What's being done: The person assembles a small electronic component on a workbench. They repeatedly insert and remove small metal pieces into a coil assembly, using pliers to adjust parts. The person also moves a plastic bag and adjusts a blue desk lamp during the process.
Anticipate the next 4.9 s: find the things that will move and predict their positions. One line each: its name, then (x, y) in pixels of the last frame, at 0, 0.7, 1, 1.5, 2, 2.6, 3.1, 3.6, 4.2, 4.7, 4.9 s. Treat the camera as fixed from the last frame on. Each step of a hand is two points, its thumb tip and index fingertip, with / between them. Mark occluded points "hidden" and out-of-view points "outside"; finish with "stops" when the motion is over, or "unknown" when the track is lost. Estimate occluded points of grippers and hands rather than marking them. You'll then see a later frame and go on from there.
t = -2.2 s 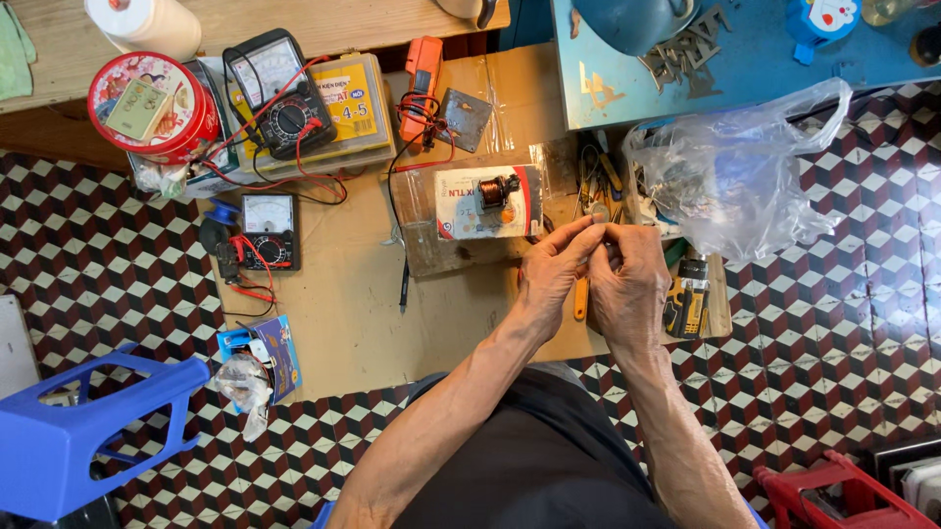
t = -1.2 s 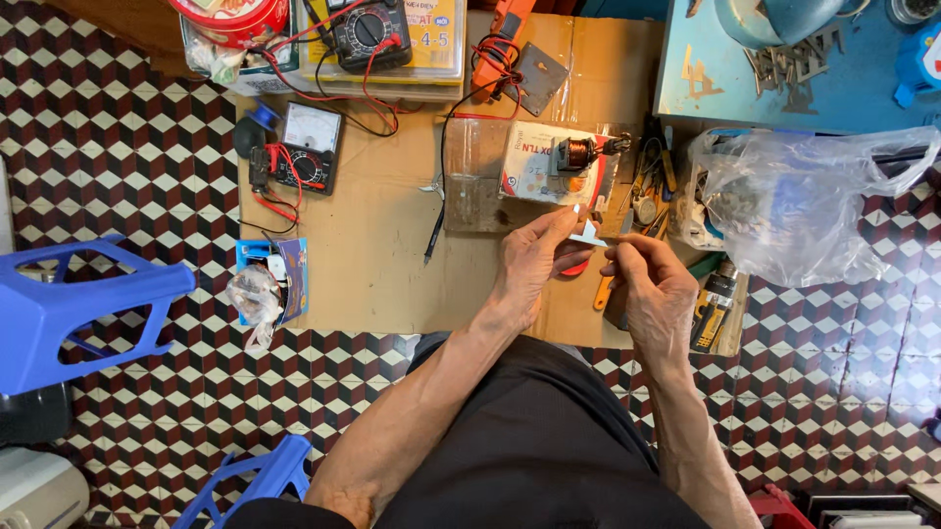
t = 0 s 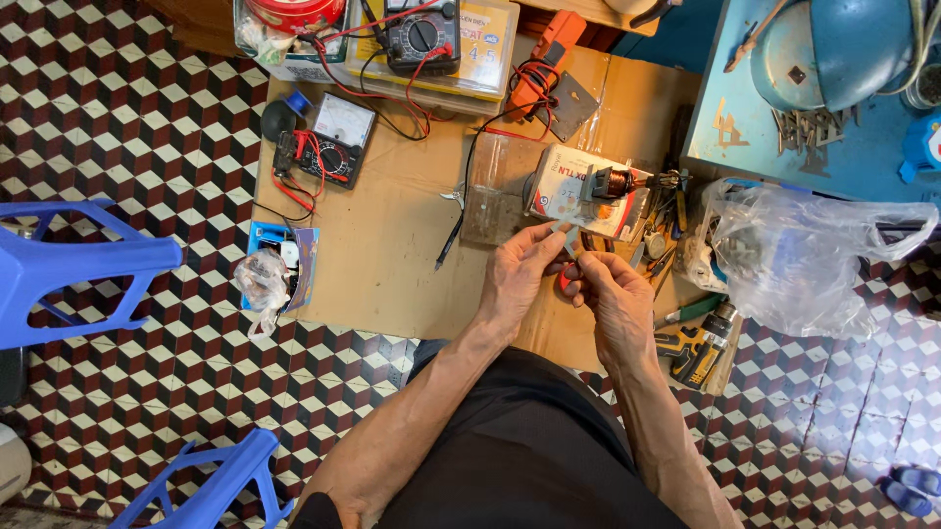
thin E-shaped metal lamination: (572, 241) (554, 190) (559, 179) (559, 195) (563, 196) (552, 190) (559, 173) (584, 170) (587, 178) (592, 176) hidden
left hand: (557, 234)/(568, 228) (540, 203)/(550, 207) (536, 191)/(546, 183) (536, 195)/(541, 184) (544, 199)/(539, 184) (528, 191)/(531, 178) (537, 190)/(544, 166) (569, 168)/(571, 161) (574, 173)/(578, 165) (584, 171)/(589, 165) (580, 176)/(582, 172)
right hand: (591, 257)/(579, 259) (612, 252)/(605, 252) (630, 231)/(628, 225) (637, 238)/(635, 234) (636, 246)/(632, 240) (629, 207)/(625, 207) (625, 213)/(620, 210) (624, 220)/(616, 219) stops

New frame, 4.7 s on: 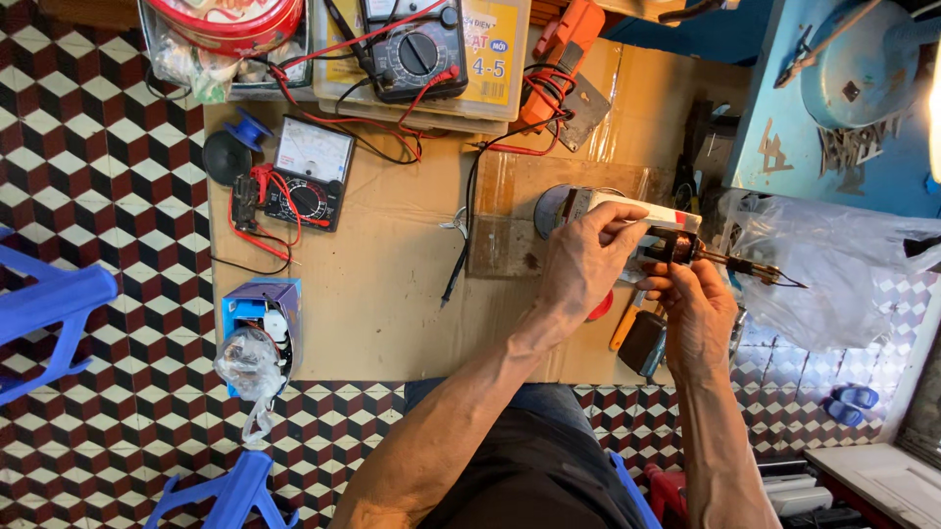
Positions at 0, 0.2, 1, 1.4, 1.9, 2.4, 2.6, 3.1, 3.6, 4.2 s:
thin E-shaped metal lamination: hidden hidden hidden hidden hidden hidden hidden (901, 146) (876, 168) (857, 185)
left hand: (640, 228)/(640, 214) (634, 232)/(632, 222) (617, 268)/(643, 209) (616, 270)/(639, 214) (632, 272)/(650, 222) (635, 266)/(647, 213) (637, 266)/(652, 213) (635, 267)/(653, 213) (638, 273)/(654, 214) (637, 278)/(645, 197)
right hand: (679, 266)/(669, 264) (677, 267)/(665, 264) (674, 273)/(661, 254) (654, 287)/(654, 249) (824, 245)/(821, 225) (877, 142)/(896, 128) (852, 156)/(869, 148) (916, 153)/(919, 152) (910, 185)/(908, 175) (870, 207)/(877, 178)

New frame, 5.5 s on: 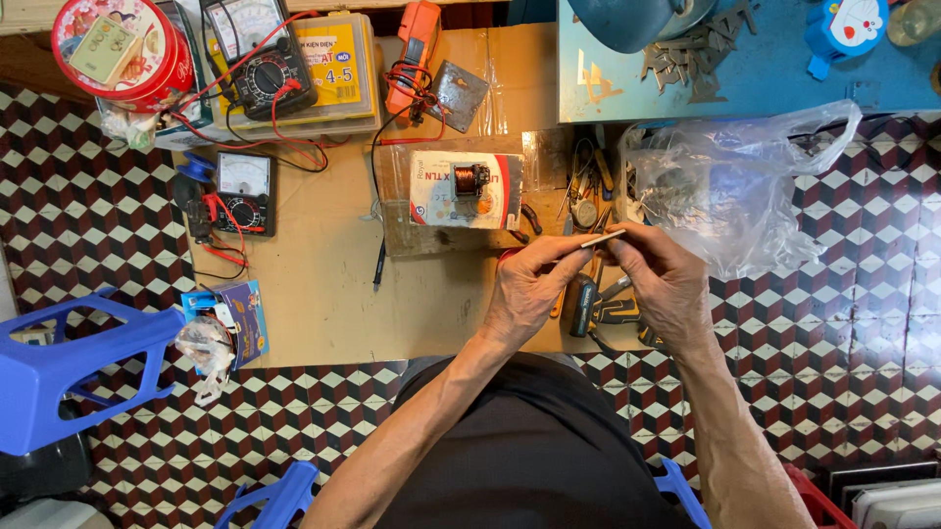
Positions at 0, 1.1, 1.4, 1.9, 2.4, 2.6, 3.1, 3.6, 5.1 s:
thin E-shaped metal lamination: (601, 238) (590, 227) (590, 231) (597, 237) (584, 257) (579, 265) (558, 253) (572, 250) (571, 226)
thin E-shaped metal lamination: hidden hidden hidden hidden hidden (591, 256) (619, 183) (634, 77) (627, 91)
left hand: (582, 257)/(592, 238) (570, 225)/(579, 215) (569, 223)/(580, 228) (590, 235)/(592, 222) (579, 250)/(591, 250) (574, 265)/(586, 262) (571, 253)/(580, 245) (557, 244)/(565, 237) (559, 251)/(560, 237)
right hand: (616, 246)/(613, 225) (606, 240)/(604, 218) (605, 243)/(603, 227) (603, 247)/(603, 235) (591, 258)/(594, 249) (600, 258)/(602, 251) (637, 174)/(628, 172) (664, 63)/(660, 47) (589, 211)/(585, 191)

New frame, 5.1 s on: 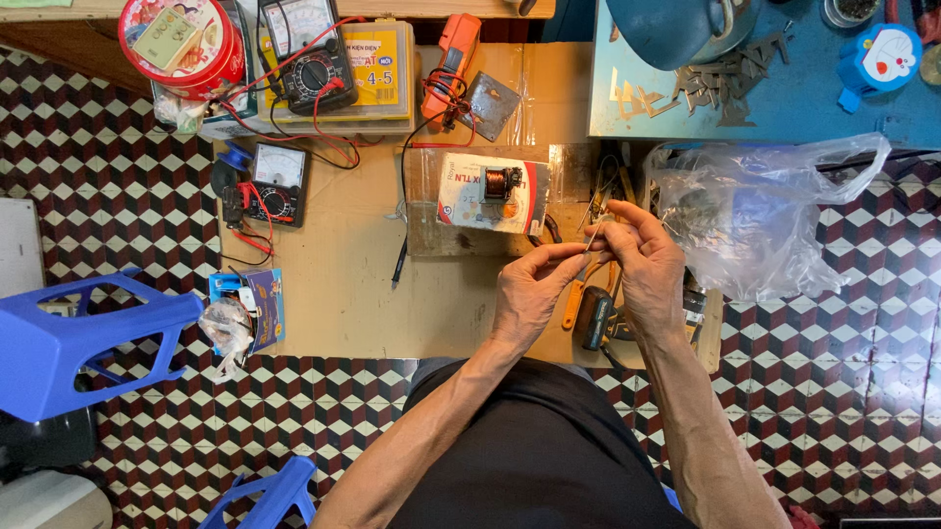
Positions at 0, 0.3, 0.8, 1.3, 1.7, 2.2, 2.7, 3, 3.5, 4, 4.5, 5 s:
thin E-shaped metal lamination: (594, 240) (592, 239) (579, 252) (547, 299) (548, 286) (568, 257) (578, 243) (579, 238) (583, 231) (560, 227) (526, 216) (498, 208)
left hand: (581, 263)/(582, 249) (584, 263)/(585, 249) (569, 264)/(573, 253) (537, 301)/(539, 287) (503, 267)/(490, 244) (486, 219)/(483, 158) (487, 218)/(488, 170) stops
right hand: (613, 226)/(610, 206) (617, 224)/(609, 206) (604, 244)/(592, 233) (555, 303)/(552, 300) (568, 295)/(562, 291) (586, 273)/(584, 257) (594, 260)/(590, 247) (589, 255)/(597, 228) (599, 241)/(596, 228) (585, 239)/(575, 226) (551, 211)/(540, 215) (529, 201)/(524, 208)

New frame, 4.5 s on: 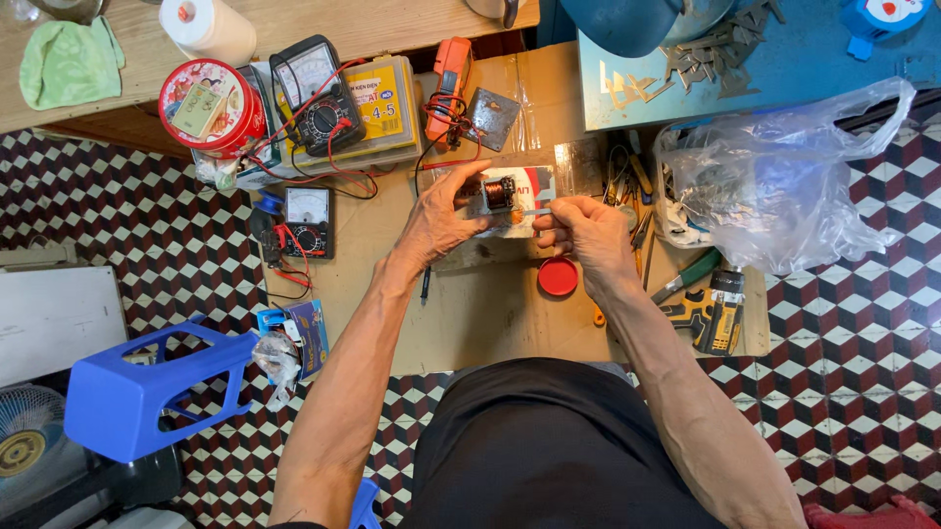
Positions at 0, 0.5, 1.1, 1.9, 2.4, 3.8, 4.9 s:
thin E-shaped metal lamination: (535, 213) (507, 209) (506, 216) hidden hidden hidden hidden
left hand: (494, 222)/(487, 164) (493, 218)/(484, 171) (490, 224)/(484, 176) (488, 229)/(487, 178) (489, 226)/(486, 179) (494, 219)/(489, 176) (499, 248)/(437, 197)
right hand: (559, 204)/(549, 210) (537, 197)/(533, 206) (533, 198)/(526, 208) (523, 213)/(523, 191) (517, 236)/(524, 203) (520, 232)/(520, 186) (725, 29)/(721, 8)

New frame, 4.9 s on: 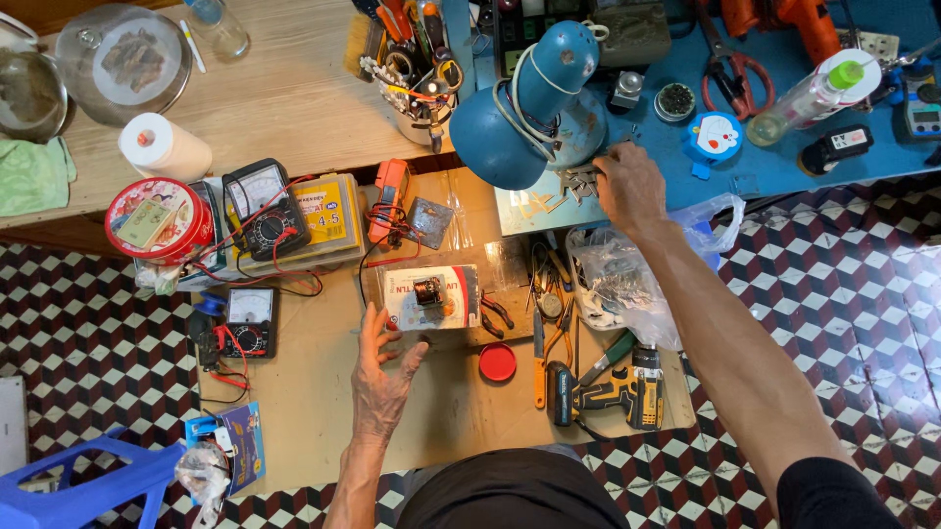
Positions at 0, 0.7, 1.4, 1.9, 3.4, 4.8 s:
thin E-shaped metal lamination: hidden (636, 149) (512, 306) (501, 314) (415, 345) (405, 285)
left hand: (427, 347)/(371, 303) (417, 359)/(369, 323) (520, 329)/(513, 294) (508, 332)/(503, 297) (394, 359)/(398, 345) (406, 289)/(405, 277)
right hand: (594, 169)/(589, 154) (629, 154)/(633, 148) (516, 316)/(518, 308) (509, 325)/(507, 315) (440, 336)/(436, 336) (453, 314)/(462, 275)

